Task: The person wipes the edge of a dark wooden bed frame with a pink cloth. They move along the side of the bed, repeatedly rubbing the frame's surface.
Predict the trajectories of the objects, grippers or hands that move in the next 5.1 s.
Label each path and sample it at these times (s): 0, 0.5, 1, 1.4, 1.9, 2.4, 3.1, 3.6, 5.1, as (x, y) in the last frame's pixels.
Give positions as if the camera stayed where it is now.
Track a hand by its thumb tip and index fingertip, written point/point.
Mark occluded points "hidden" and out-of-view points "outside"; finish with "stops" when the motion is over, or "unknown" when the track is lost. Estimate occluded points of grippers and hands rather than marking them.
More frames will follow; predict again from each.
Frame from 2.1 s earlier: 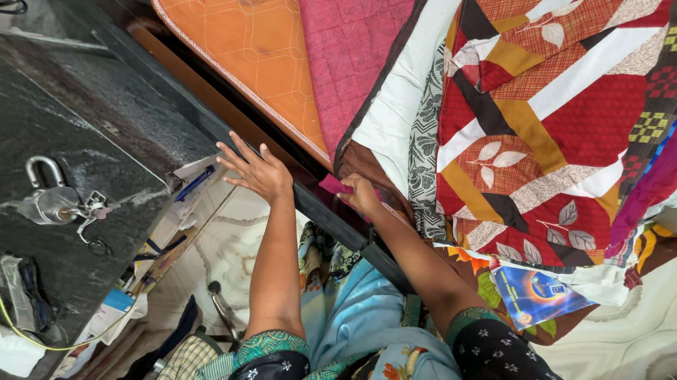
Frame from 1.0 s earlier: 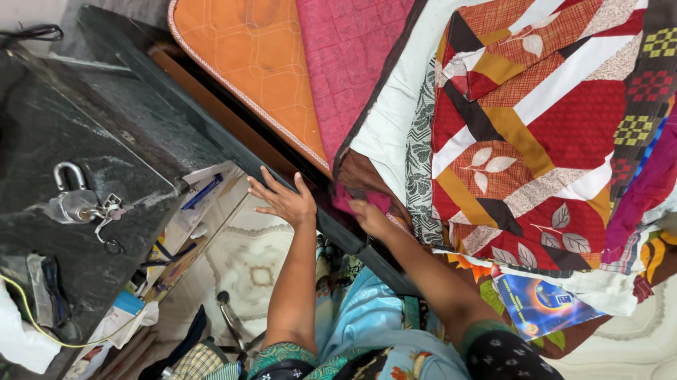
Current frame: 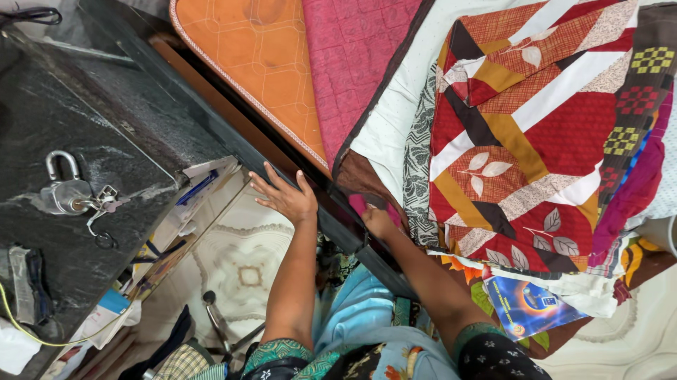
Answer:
pink cloth: (368, 208) (347, 188) (374, 213) (376, 221) (374, 214) (381, 216) (373, 214) stops
right hand: (364, 213)/(365, 217) (346, 187)/(342, 186) (371, 217)/(368, 211) (374, 221)/(359, 216) (374, 219)/(369, 216) (392, 209)/(379, 205) (368, 222)/(367, 209) (372, 222)/(365, 205) (375, 220)/(376, 201)

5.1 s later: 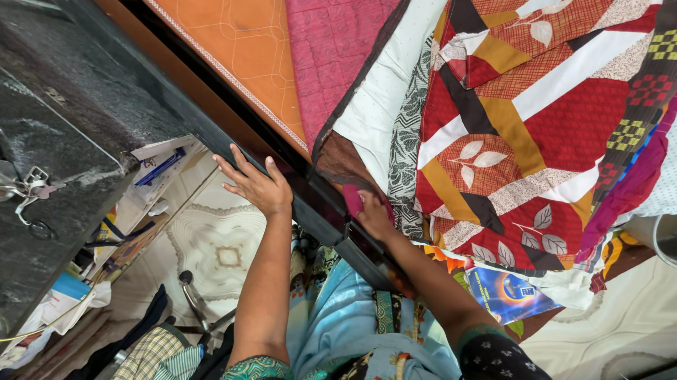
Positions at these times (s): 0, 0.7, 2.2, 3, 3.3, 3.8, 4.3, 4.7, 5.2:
pink cloth: (358, 202) (378, 209) (395, 250) (367, 194) (363, 187) (360, 180) (357, 175) (355, 202) (357, 204)
left hand: (270, 156)/(230, 146) (271, 157)/(232, 147) (299, 138)/(301, 152) (297, 146)/(309, 152) (288, 145)/(309, 158) (282, 142)/(296, 149) (288, 134)/(290, 154) (331, 148)/(310, 129) (318, 156)/(309, 155)
right hand: (359, 211)/(361, 191) (379, 199)/(376, 184) (391, 230)/(389, 230) (358, 199)/(365, 190) (352, 199)/(362, 181) (348, 202)/(350, 173) (357, 196)/(353, 167) (365, 215)/(354, 195) (368, 210)/(358, 197)

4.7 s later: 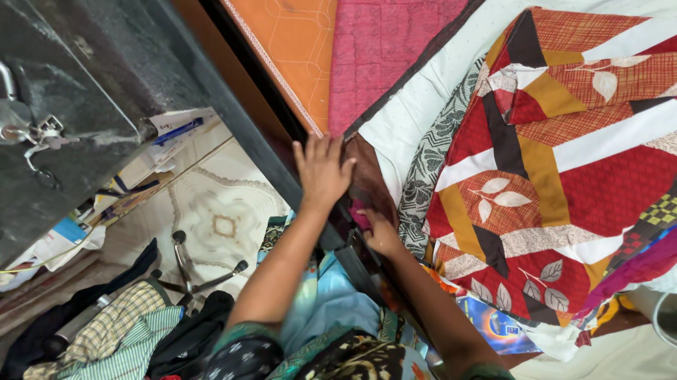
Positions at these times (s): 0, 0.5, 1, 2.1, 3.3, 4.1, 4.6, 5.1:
pink cloth: (360, 216) (361, 219) (374, 220) (378, 275) (370, 248) (382, 255) (382, 265) (404, 310)
left hand: (352, 161)/(335, 137) (339, 168)/(330, 164) (342, 161)/(334, 160) (287, 235)/(286, 233) (271, 281)/(271, 276) (295, 280)/(296, 272) (324, 307)/(323, 301) (344, 334)/(343, 327)
right hand: (367, 232)/(360, 209) (371, 227)/(365, 212) (384, 229)/(381, 216) (390, 291)/(364, 280) (378, 250)/(357, 236) (376, 278)/(368, 255) (372, 288)/(364, 267) (396, 329)/(385, 313)

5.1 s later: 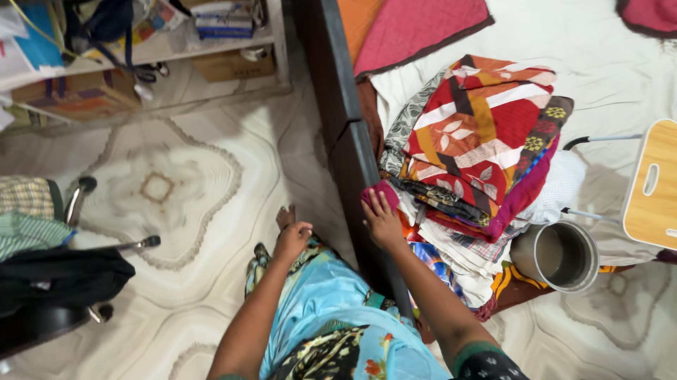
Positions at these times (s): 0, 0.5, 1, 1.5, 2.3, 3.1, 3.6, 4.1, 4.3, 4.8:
pink cloth: (380, 196) (372, 175) (372, 210) (356, 175) (359, 172) (357, 167) (366, 209) (346, 166) (339, 146) (347, 173)
left hand: (311, 231)/(310, 226) (316, 236)/(317, 231) (330, 218)/(330, 213) (323, 215)/(322, 211) (324, 215)/(324, 209) (326, 214)/(327, 207) (323, 213)/(323, 207) (322, 176)/(322, 173) (323, 164)/(321, 157) (324, 115)/(306, 105)
right hand: (365, 222)/(363, 200) (356, 200)/(354, 180) (362, 231)/(356, 214) (348, 198)/(342, 179) (353, 191)/(345, 175) (348, 183)/(346, 161) (348, 222)/(357, 198) (325, 173)/(345, 149) (321, 151)/(342, 130) (347, 181)/(356, 166)

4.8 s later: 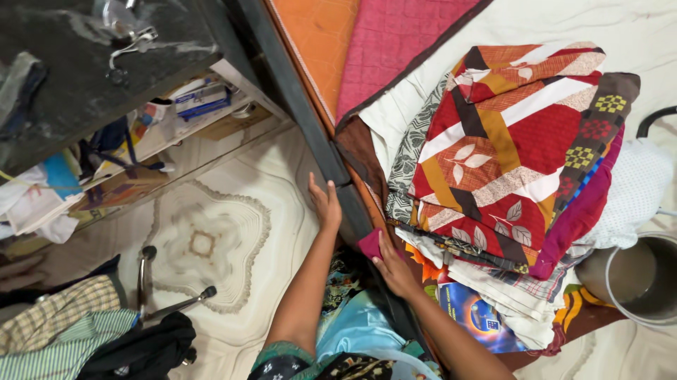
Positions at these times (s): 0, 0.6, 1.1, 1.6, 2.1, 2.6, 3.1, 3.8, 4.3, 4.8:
pink cloth: (371, 244) (359, 194) (330, 157) (366, 206) (333, 162) (373, 223) (347, 184) (373, 212) (361, 207) (365, 240)
left hand: (331, 182)/(310, 174) (329, 163)/(309, 159) (324, 165)/(304, 160) (322, 165)/(303, 161) (321, 164)/(302, 159) (323, 165)/(303, 160) (324, 164)/(304, 159) stops
right hand: (373, 258)/(381, 230) (364, 182)/(356, 188) (329, 162)/(329, 152) (367, 195)/(368, 209) (333, 169)/(329, 162) (376, 210)/(373, 215) (350, 193)/(351, 181) (376, 208)/(372, 209) (362, 219)/(359, 220) (366, 231)/(363, 232)

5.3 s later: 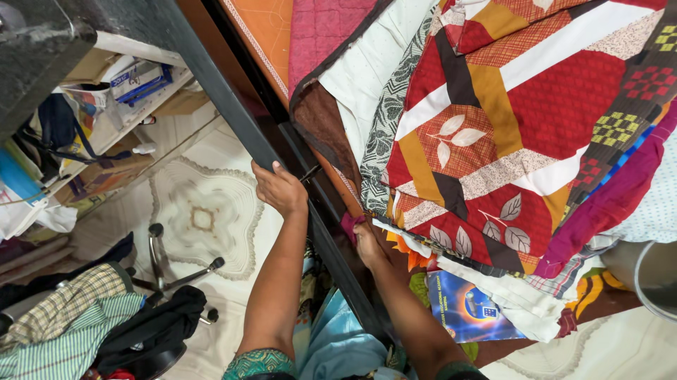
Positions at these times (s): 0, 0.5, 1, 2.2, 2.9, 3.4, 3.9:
pink cloth: (350, 226) (360, 241) (355, 230) (333, 187) (351, 226) (355, 333) (330, 242)
left hand: (276, 163)/(252, 160) (277, 162)/(253, 158) (272, 165)/(248, 162) (278, 164)/(252, 160) (294, 173)/(276, 171) (290, 271)/(286, 247) (277, 272)/(279, 253)
right hand: (354, 223)/(352, 215) (360, 232)/(355, 234) (360, 218)/(352, 219) (336, 186)/(334, 187) (347, 253)/(345, 239) (362, 355)/(347, 337) (334, 260)/(316, 244)

